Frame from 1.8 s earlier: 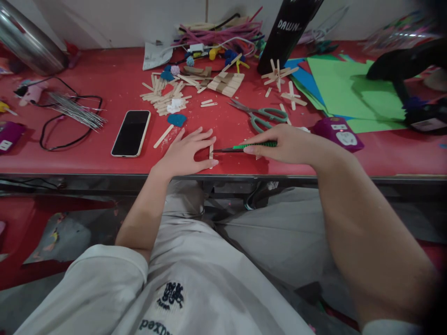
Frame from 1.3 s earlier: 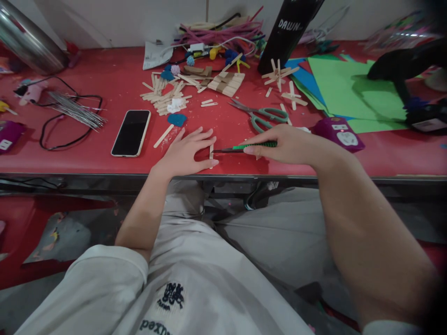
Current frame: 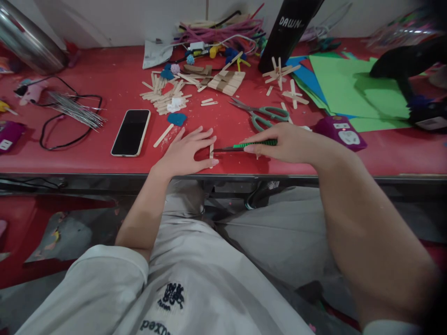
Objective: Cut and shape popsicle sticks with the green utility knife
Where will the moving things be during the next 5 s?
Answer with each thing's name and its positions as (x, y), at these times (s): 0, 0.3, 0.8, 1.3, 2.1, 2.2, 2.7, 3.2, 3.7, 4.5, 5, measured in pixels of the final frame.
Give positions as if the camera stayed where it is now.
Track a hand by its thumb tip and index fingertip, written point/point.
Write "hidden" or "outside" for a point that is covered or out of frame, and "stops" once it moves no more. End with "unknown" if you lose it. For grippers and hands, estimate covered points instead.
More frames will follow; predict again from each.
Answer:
green utility knife: (251, 144) (251, 144) (251, 145) (252, 145) (252, 145) (252, 144) (252, 145) (251, 144) (251, 145) (255, 146) (262, 142)
right hand: (245, 149)/(240, 147) (244, 148)/(242, 147) (245, 150)/(241, 148) (246, 150)/(241, 148) (246, 149)/(242, 147) (246, 148)/(242, 147) (246, 149)/(242, 147) (245, 149)/(241, 146) (245, 150)/(242, 148) (248, 150)/(245, 148) (257, 147)/(251, 135)

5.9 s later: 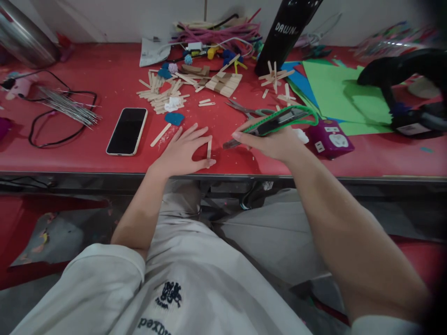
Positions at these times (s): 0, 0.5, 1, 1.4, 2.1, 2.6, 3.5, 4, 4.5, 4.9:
green utility knife: (274, 123) (256, 131) (258, 131) (257, 132) (261, 128) (258, 132) (261, 129) (261, 132) stops
right hand: (234, 135)/(234, 140) (217, 143)/(213, 143) (216, 146)/(218, 143) (219, 146)/(218, 144) (220, 143)/(220, 142) (219, 146)/(219, 144) (219, 144)/(221, 144) (220, 148)/(221, 145) (216, 148)/(218, 146) (216, 145)/(217, 145)

